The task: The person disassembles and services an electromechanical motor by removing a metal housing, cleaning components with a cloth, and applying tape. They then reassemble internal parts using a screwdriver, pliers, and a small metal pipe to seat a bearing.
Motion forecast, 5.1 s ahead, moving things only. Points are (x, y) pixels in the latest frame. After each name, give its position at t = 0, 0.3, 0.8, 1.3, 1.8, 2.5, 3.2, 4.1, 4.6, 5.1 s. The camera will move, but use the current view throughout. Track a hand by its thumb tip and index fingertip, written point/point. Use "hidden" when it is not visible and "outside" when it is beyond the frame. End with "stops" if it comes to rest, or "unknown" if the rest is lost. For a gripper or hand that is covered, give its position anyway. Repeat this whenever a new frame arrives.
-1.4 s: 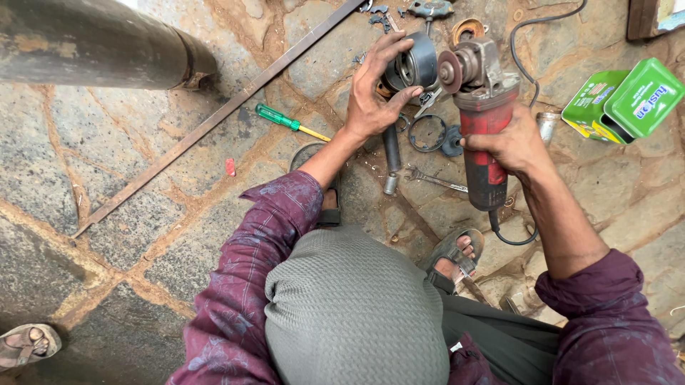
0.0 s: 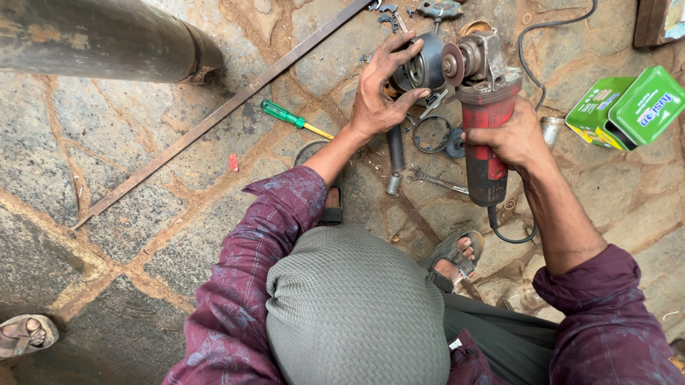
red and black angle grinder: (487, 119) (486, 121) (496, 120) (489, 126) (488, 126) (487, 121) (499, 112) (488, 124) (490, 119) (489, 118)

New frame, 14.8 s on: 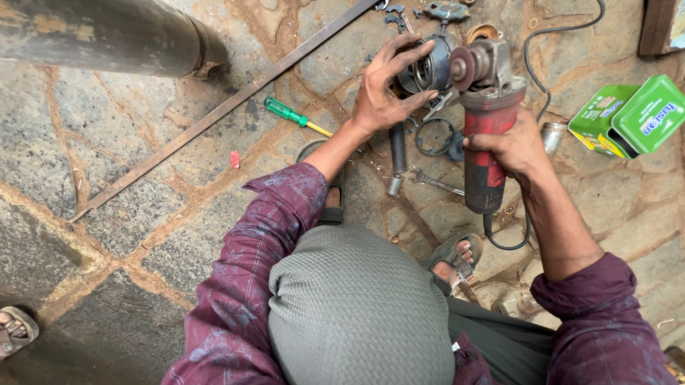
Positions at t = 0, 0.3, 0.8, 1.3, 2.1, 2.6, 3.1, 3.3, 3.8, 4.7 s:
red and black angle grinder: (488, 126) (503, 119) (509, 107) (509, 100) (510, 99) (505, 102) (506, 101) (495, 85) (530, 32) (524, 30)
dark grey round housing: (424, 65) (401, 55) (317, 52) (312, 46) (323, 74) (323, 74) (323, 74) (323, 74) (330, 76) (314, 88)
left hand: (432, 97)/(428, 44) (396, 79)/(386, 28) (294, 32)/(334, 29) (340, 58)/(308, 21) (428, 172)/(441, 148) (442, 191)/(492, 188) (463, 181)/(463, 151) (492, 173)/(477, 147) (411, 88)/(401, 56) (323, 27)/(362, 29)
right hand: (470, 143)/(477, 121) (488, 134)/(488, 108) (500, 116)/(496, 92) (503, 109)/(491, 96) (510, 97)/(495, 87) (493, 107)/(478, 97) (504, 104)/(485, 86) (485, 91)/(506, 70) (509, 43)/(547, 15) (511, 46)/(556, 14)

